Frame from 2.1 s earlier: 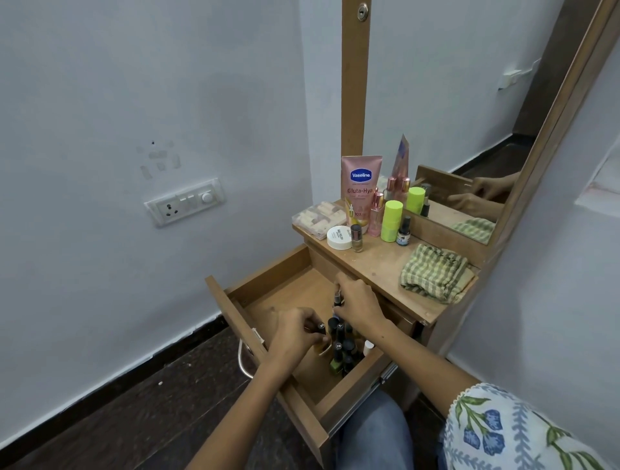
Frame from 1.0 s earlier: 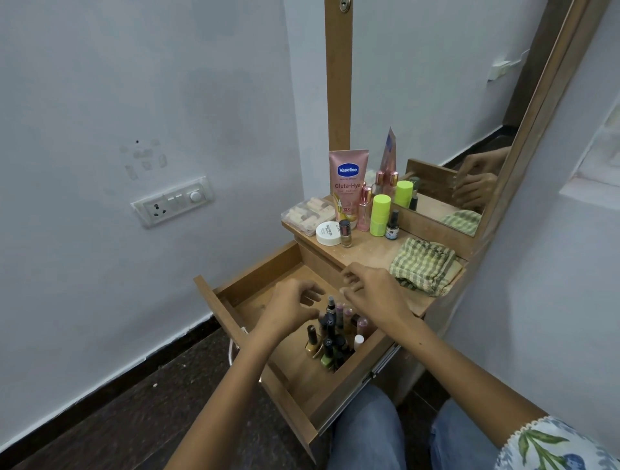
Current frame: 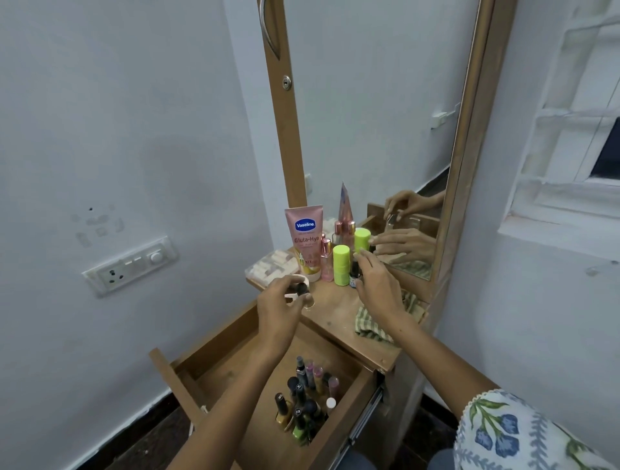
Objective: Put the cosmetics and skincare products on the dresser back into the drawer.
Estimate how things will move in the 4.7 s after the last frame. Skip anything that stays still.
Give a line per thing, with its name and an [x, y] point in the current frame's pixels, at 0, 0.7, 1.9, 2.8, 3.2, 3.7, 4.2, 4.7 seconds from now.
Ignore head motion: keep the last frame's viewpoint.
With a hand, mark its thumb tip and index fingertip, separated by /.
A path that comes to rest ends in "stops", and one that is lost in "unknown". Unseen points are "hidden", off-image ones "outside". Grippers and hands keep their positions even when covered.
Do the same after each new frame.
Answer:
lime green bottle: [341, 266] [341, 266] [341, 266] [341, 266] [341, 266] [341, 266] [340, 264] [334, 282]
glitter nail polish with black cap: [305, 295] [281, 350] [254, 417] [278, 435] stops
dark nail polish with white label: [355, 275] [333, 302] [287, 447] hidden hidden hidden hidden hidden
left hand: [308, 294]/[306, 281] [285, 349]/[281, 332] [255, 419]/[259, 398] [274, 438]/[282, 420] [280, 438]/[289, 425] [283, 417]/[292, 394] [313, 324]/[307, 302] [330, 306]/[315, 284]
right hand: [359, 285]/[357, 258] [343, 303]/[342, 298] [289, 431]/[282, 428] [318, 398]/[313, 392] [317, 395]/[317, 395] [319, 392]/[317, 388] [338, 280]/[343, 251] [332, 281]/[335, 269]

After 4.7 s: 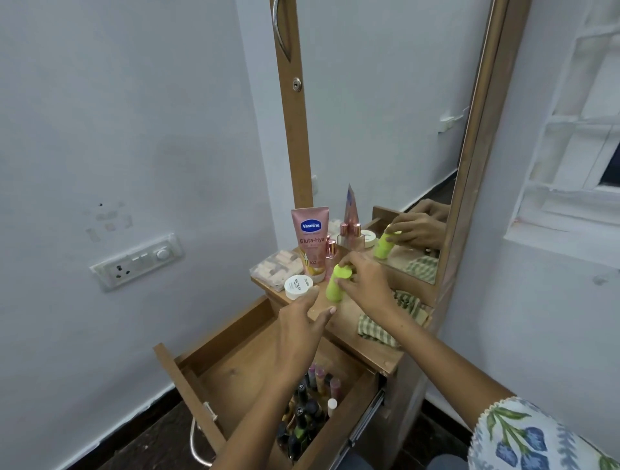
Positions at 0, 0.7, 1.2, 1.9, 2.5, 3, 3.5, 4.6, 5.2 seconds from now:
lime green bottle: [338, 283] [309, 304] [297, 324] [228, 364] [224, 376] [244, 401] [263, 438] stops
pink perfume bottle: [331, 259] [333, 259] [337, 272] [269, 421] [272, 451] [276, 464] stops
left hand: [334, 307]/[320, 285] [324, 307]/[305, 289] [307, 327]/[288, 305] [240, 368]/[227, 343] [235, 381]/[222, 356] [250, 414]/[245, 384] [253, 449]/[266, 422] [302, 305]/[294, 293] [309, 292]/[305, 278]
right hand: [337, 282]/[339, 270] [330, 276]/[333, 243] [337, 273]/[341, 254] [271, 430]/[270, 385] [277, 469]/[254, 425] [296, 409]/[275, 403] [314, 392]/[299, 390] [327, 301]/[321, 292] [341, 274]/[337, 254]

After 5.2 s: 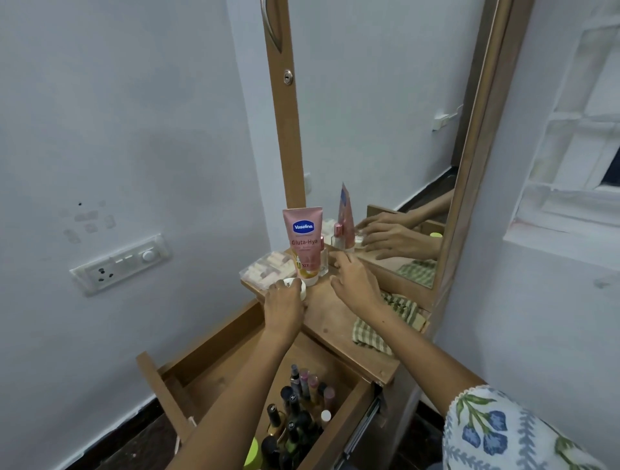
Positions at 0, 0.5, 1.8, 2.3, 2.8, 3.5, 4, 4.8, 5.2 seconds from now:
white round cream jar: [296, 289] [306, 294] [317, 310] [316, 311] [232, 345] [202, 387] [209, 384] [197, 386] [197, 386]
clear perfume bottle with rose cap: [324, 259] [330, 256] [340, 291] [344, 296] [288, 338] [248, 365] [245, 378] [229, 425] [235, 425]
left hand: [301, 296]/[297, 282] [307, 304]/[303, 292] [327, 321]/[317, 303] [326, 324]/[316, 310] [241, 361]/[230, 341] [197, 377]/[193, 375] [207, 380]/[201, 376] [214, 400]/[225, 389] [232, 430]/[247, 396]
right hand: [335, 278]/[330, 256] [325, 264]/[333, 247] [340, 284]/[336, 267] [341, 297]/[343, 277] [284, 339]/[290, 311] [250, 364]/[250, 341] [243, 377]/[244, 354] [240, 420]/[227, 397] [263, 393]/[248, 377]

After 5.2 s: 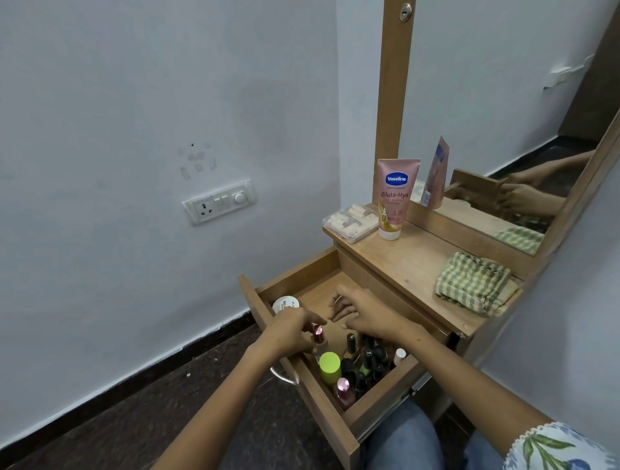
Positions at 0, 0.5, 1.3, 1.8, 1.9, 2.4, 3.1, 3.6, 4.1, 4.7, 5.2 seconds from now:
pink Vaseline tube: [394, 196] [394, 196] [394, 196] [393, 197] [393, 199] [369, 232] [330, 291] [342, 322] [334, 338] [336, 326] [336, 326]
left hand: [315, 347]/[328, 324] [309, 350]/[327, 338] [321, 293]/[338, 278] [369, 243]/[372, 215] [372, 244]/[372, 215] [367, 276]/[347, 237] [321, 314]/[314, 294] [331, 326]/[329, 313] [328, 326]/[334, 318] [354, 246]/[348, 223] [366, 234]/[350, 217]
right hand: [344, 323]/[333, 306] [360, 318]/[352, 310] [382, 281]/[377, 275] [395, 200]/[402, 161] [398, 200]/[400, 169] [395, 205]/[392, 197] [359, 275]/[353, 267] [353, 295]/[345, 289] [339, 326]/[346, 328] [374, 256]/[367, 238] [380, 254]/[374, 240]

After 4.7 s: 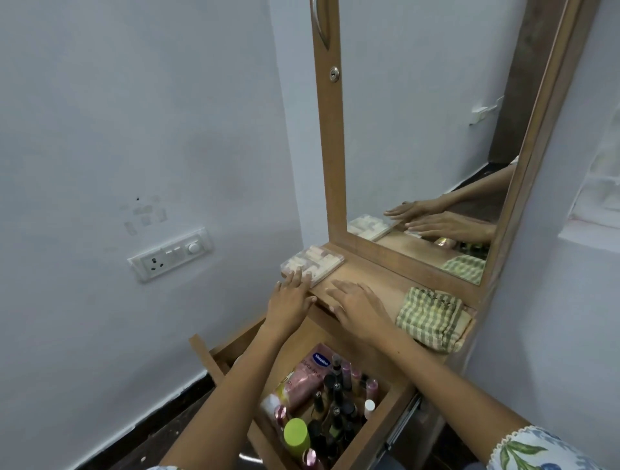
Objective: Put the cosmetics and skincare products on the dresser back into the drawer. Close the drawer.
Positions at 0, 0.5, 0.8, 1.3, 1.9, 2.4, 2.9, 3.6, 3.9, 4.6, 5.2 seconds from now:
wooden drawer: [305, 392] [305, 392] [305, 392] [305, 392] [305, 392] [305, 392] [305, 392] [305, 392] [305, 392] [305, 409] [299, 405]
clear box of press-on nails: [313, 264] [316, 258] [315, 267] [274, 326] [288, 335] [286, 340] [290, 338] [288, 343] [293, 356] stops
left hand: [313, 291]/[305, 268] [324, 276]/[308, 260] [326, 289]/[308, 275] [288, 344]/[261, 340] [295, 354]/[281, 347] [273, 368]/[273, 361] [282, 366]/[285, 355] [275, 396]/[285, 379] [283, 392]/[292, 372] [202, 419]/[210, 373] [212, 464]/[226, 396]
right hand: [332, 301]/[324, 283] [339, 297]/[332, 283] [335, 299]/[328, 284] [303, 334]/[290, 328] [307, 350]/[295, 343] [303, 359]/[302, 355] [304, 359]/[304, 354] [317, 346]/[309, 343] [322, 349]/[310, 346] [198, 435]/[233, 382] outside/[237, 438]

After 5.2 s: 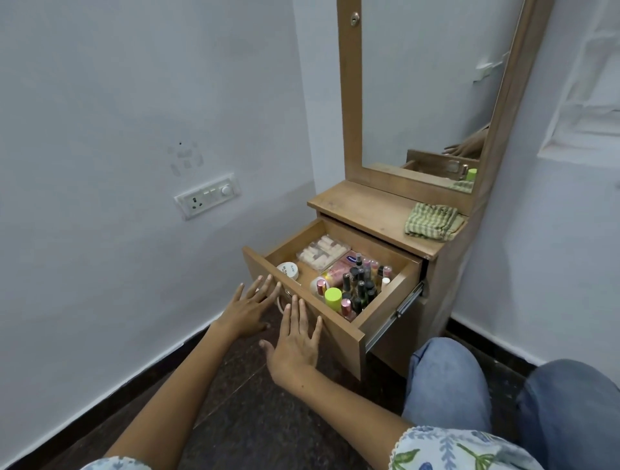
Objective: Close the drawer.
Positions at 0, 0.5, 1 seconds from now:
wooden drawer: [331, 286] [347, 272] [364, 257]
left hand: [271, 323]/[277, 280] [309, 291]/[309, 255] [344, 262]/[344, 232]
right hand: [263, 335]/[291, 298] [298, 303]/[323, 271] [336, 273]/[358, 247]

